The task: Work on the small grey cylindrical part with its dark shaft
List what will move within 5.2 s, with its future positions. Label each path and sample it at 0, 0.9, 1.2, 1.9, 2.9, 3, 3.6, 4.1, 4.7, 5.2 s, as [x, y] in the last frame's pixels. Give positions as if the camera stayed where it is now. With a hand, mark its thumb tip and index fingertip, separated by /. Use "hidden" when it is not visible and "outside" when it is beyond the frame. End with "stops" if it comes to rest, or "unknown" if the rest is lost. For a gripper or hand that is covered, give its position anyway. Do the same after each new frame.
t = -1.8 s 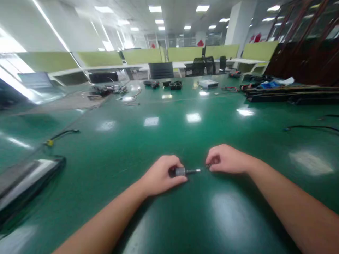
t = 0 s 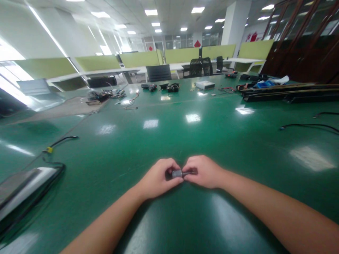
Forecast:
small dark translucent cap: [189, 172] [192, 172] [192, 172] [202, 169] [190, 173] [190, 173] [191, 174] [191, 174] [189, 175] [195, 174]
right hand: [185, 177]/[183, 175] [190, 176]/[188, 176] [191, 176]/[189, 175] [203, 173]/[202, 171] [188, 178]/[184, 176] [188, 178]/[185, 177] [189, 178]/[188, 178] [190, 178]/[190, 178] [188, 179]/[189, 178] [193, 179]/[194, 177]

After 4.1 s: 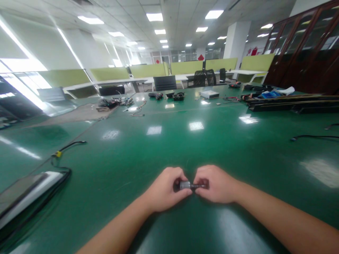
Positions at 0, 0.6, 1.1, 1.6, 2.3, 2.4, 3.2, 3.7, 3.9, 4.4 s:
small dark translucent cap: [199, 186] [197, 187] [203, 187] [211, 183] [196, 187] [196, 188] [197, 185] [199, 185] stops
right hand: [199, 191]/[198, 190] [196, 192]/[197, 190] [201, 192]/[202, 190] [212, 188]/[211, 187] [194, 192]/[196, 193] [197, 194]/[195, 193] [196, 190]/[193, 188] [198, 190]/[195, 188] stops

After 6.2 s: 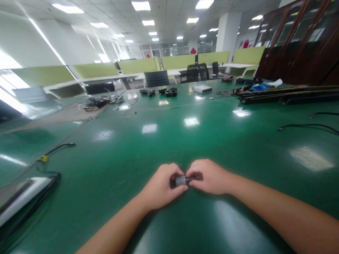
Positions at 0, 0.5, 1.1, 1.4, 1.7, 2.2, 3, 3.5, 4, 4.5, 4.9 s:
small dark translucent cap: [192, 179] [192, 179] [195, 179] [195, 179] [196, 179] [201, 177] [201, 176] [192, 179] [191, 178] [193, 178] [195, 177]
right hand: [191, 184]/[188, 182] [191, 185]/[188, 182] [193, 183]/[191, 182] [193, 186]/[191, 182] [195, 184]/[194, 181] [201, 183]/[200, 180] [199, 181]/[199, 179] [192, 184]/[188, 182] [191, 184]/[187, 182] [190, 183]/[188, 181] [193, 183]/[190, 181]

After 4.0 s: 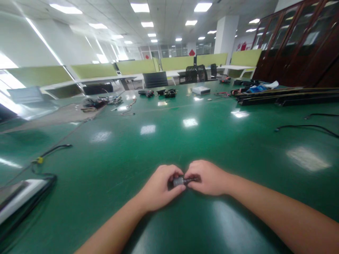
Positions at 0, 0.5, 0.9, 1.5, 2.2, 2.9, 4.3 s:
small dark translucent cap: [190, 179] [191, 179] [193, 178] [199, 176] [203, 173] [189, 178] [196, 178]
right hand: [189, 185]/[185, 183] [189, 184]/[187, 182] [191, 184]/[189, 182] [201, 179]/[199, 178] [203, 177]/[200, 177] [187, 184]/[185, 182] [196, 183]/[195, 181]

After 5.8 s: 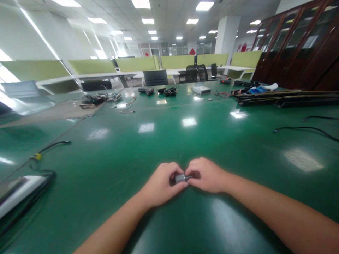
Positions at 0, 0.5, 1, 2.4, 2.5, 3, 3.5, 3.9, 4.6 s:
small dark translucent cap: [191, 176] [192, 178] [192, 178] [202, 173] [203, 174] [198, 175] [191, 177] [190, 177] [193, 177]
right hand: [188, 183]/[186, 181] [190, 184]/[187, 180] [192, 184]/[189, 182] [205, 178]/[203, 176] [204, 178]/[202, 176] [196, 181]/[196, 179] [190, 182]/[187, 180] [189, 182]/[186, 180] [192, 181]/[189, 180]

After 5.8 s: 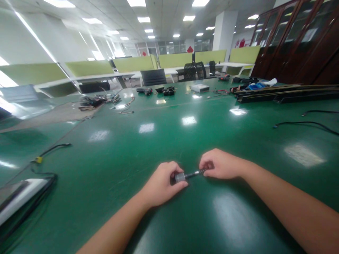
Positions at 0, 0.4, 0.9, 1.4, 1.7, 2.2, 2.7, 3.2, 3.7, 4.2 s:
small dark translucent cap: [204, 170] [190, 174] [191, 175] [192, 175] [192, 175] [197, 173] [205, 168] [193, 174] stops
right hand: [206, 175]/[202, 173] [189, 180]/[187, 177] [189, 182]/[187, 179] [191, 179]/[188, 179] [192, 179]/[189, 179] [197, 178]/[194, 177] [207, 172]/[204, 172] [194, 178]/[192, 177] stops

